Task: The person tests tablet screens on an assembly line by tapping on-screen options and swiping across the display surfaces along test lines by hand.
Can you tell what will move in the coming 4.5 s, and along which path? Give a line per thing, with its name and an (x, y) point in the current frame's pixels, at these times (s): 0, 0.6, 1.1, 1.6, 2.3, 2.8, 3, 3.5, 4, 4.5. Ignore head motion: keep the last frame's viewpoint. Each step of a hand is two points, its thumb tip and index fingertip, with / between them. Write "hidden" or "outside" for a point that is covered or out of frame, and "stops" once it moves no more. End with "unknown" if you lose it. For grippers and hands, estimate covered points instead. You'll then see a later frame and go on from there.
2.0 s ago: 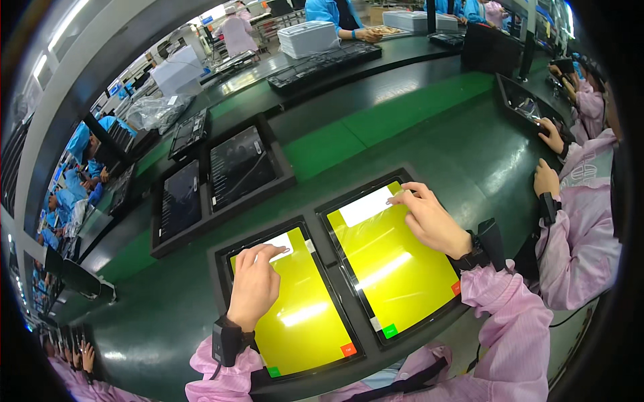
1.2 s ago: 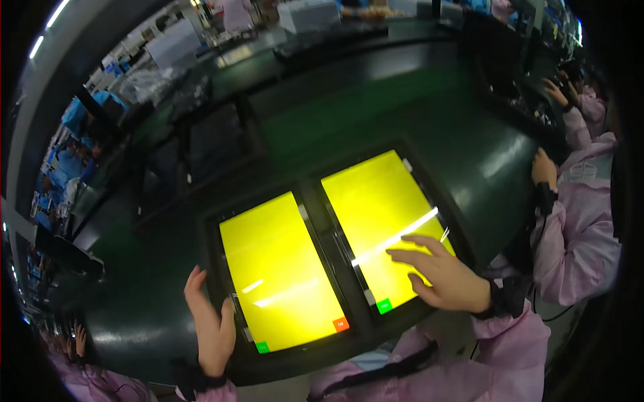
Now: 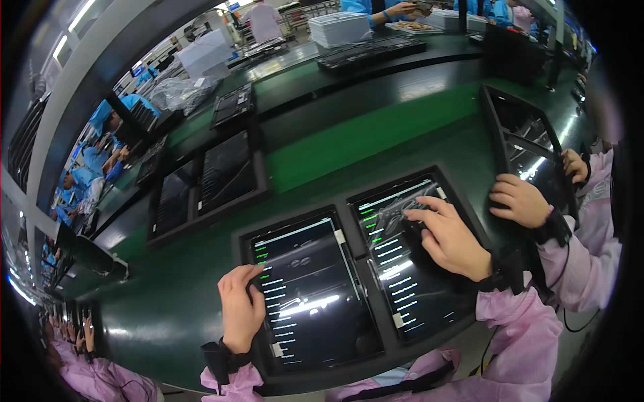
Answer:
clear protective film: (310, 293) (310, 293) (310, 293) (310, 293) (310, 293) (310, 293) (310, 293) (310, 293) (310, 293) (284, 295)
left hand: (252, 290)/(252, 269) (244, 285)/(229, 256) (241, 286)/(225, 260) (232, 297)/(220, 272) (268, 356)/(259, 316) (266, 356)/(275, 323) (266, 363)/(277, 334) (263, 366)/(261, 345) (247, 338)/(234, 317) (271, 365)/(256, 349)
right hand: (425, 234)/(414, 217) (455, 201)/(453, 182) (444, 212)/(442, 196) (440, 223)/(439, 203) (407, 321)/(403, 299) (399, 318)/(391, 300) (404, 318)/(393, 307) (439, 306)/(438, 291) (352, 290)/(346, 270) (328, 270)/(334, 257)

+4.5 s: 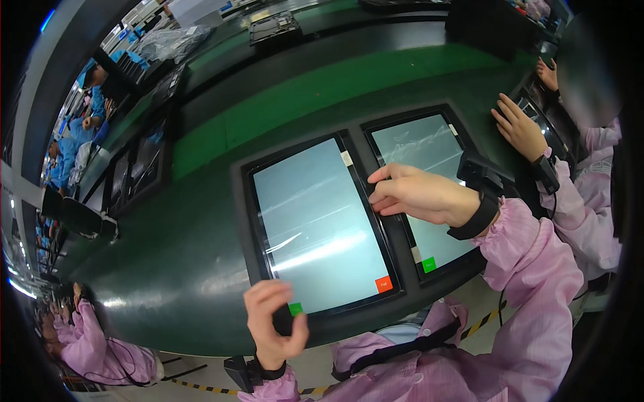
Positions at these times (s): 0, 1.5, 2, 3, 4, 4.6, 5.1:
black tablet: (431, 191) (431, 191) (431, 191) (431, 191) (415, 189) (438, 182) (438, 182)
clear protective film: (314, 229) (282, 230) (287, 232) (315, 229) stops
clear protective film: (428, 166) (428, 166) (428, 166) (428, 166) (428, 166) (439, 184) (433, 186)
left hand: (307, 314)/(291, 295) (233, 275)/(222, 271) (237, 279)/(222, 272) (281, 308)/(244, 277) (410, 288)/(409, 256) (434, 289)/(443, 270) (435, 285)/(442, 277)
right hand: (369, 193)/(368, 184) (497, 208)/(502, 188) (499, 208)/(500, 190) (498, 206)/(497, 190) (425, 151)/(448, 144) (461, 128)/(468, 164) (462, 130)/(470, 164)

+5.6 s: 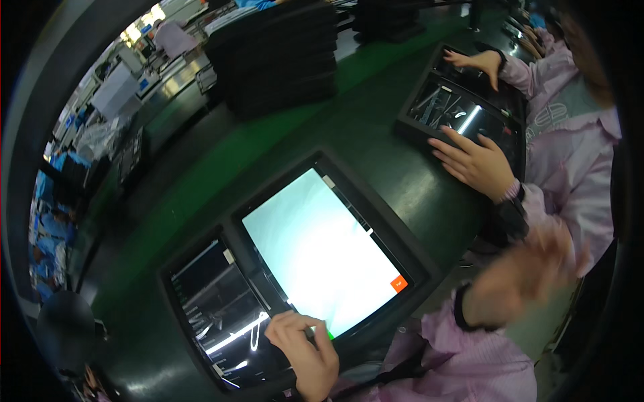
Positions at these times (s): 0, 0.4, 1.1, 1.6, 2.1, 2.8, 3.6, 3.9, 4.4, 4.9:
clear protective film: (314, 253) (294, 260) (294, 267) (297, 263) (319, 261) stops
left hand: (321, 326)/(317, 325) (291, 328)/(289, 327) (296, 328)/(291, 328) (314, 323)/(306, 322) (228, 377)/(198, 363) (181, 332)/(167, 316) (189, 331)/(178, 315) (192, 332)/(182, 314) (181, 308)/(172, 290) (185, 300)/(175, 280)
right hand: (532, 281)/(539, 256) (415, 297)/(408, 298) (407, 300)/(400, 297) (368, 353)/(349, 346) (382, 276)/(366, 264) (321, 238)/(296, 219) (323, 240)/(307, 229) (324, 243)/(310, 235) (298, 223)/(277, 215) (280, 227)/(262, 220)

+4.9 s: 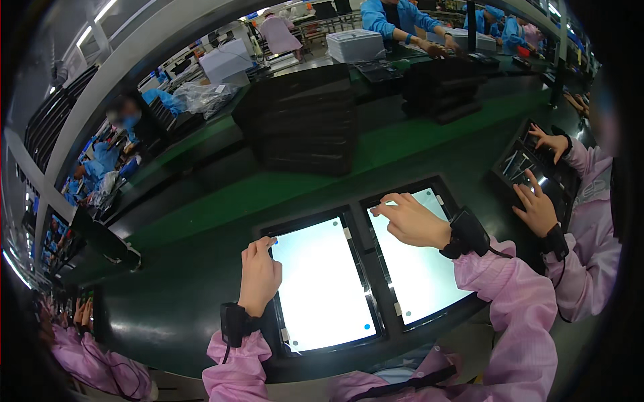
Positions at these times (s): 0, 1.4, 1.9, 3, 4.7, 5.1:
left hand: (269, 263)/(270, 241) (338, 355)/(347, 339) (349, 354)/(353, 347) (313, 245)/(321, 222) (284, 362)/(291, 342) (248, 297)/(237, 280)
right hand: (391, 224)/(378, 214) (483, 305)/(469, 284) (487, 305)/(471, 283) (442, 206)/(432, 193) (432, 326)/(417, 310) (483, 254)/(487, 232)

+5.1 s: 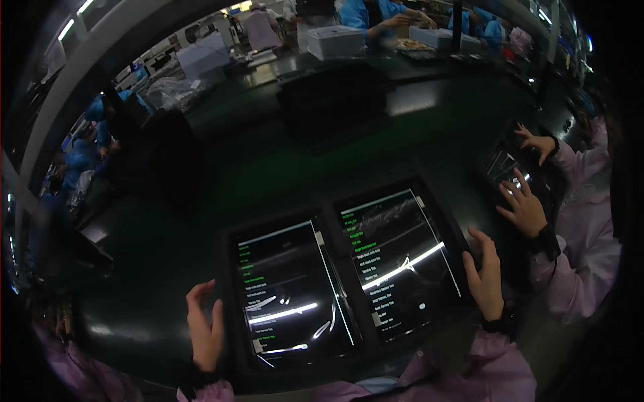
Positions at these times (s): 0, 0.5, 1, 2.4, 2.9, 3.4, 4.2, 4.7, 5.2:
left hand: (219, 305)/(206, 287) (224, 289)/(220, 279) stops

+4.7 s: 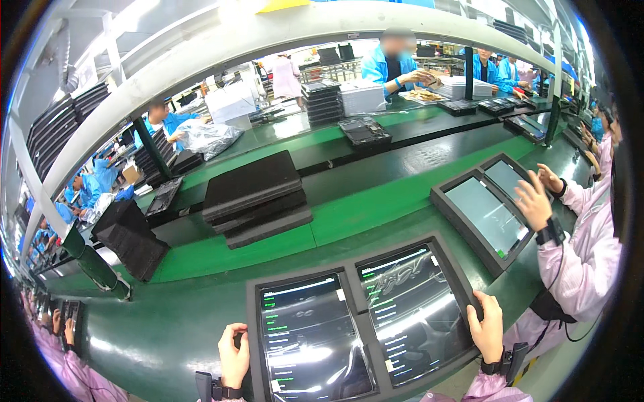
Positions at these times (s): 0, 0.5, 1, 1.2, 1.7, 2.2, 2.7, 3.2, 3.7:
black foam tray: (365, 324) (368, 326) (365, 326) (365, 326) (360, 312) (343, 253) (342, 238) (344, 218) (339, 193)
black tablet: (416, 312) (417, 312) (416, 312) (417, 312) (410, 292) (385, 235) (378, 219) (376, 201) (371, 184)
black tablet: (314, 340) (314, 341) (313, 340) (312, 339) (313, 333) (300, 270) (303, 258) (306, 233) (305, 203)
clear protective film: (314, 340) (314, 341) (313, 340) (312, 339) (313, 333) (300, 270) (303, 258) (306, 233) (305, 203)
clear protective film: (416, 312) (417, 312) (416, 312) (417, 312) (410, 292) (385, 235) (378, 219) (376, 201) (371, 184)
left hand: (245, 335)/(245, 328) (245, 333)/(244, 327) (244, 357)/(241, 350) outside/(247, 388) outside/(259, 388) (268, 338)/(258, 332) (287, 330)/(281, 326) (281, 289)/(282, 283) (297, 255)/(295, 245)
right hand: (471, 310)/(477, 294) (474, 306)/(479, 292) (489, 326)/(497, 309) (481, 360)/(494, 332) (482, 318)/(486, 309) (453, 265)/(453, 262) (428, 258)/(432, 238) (401, 248)/(407, 229) (485, 319)/(490, 304)

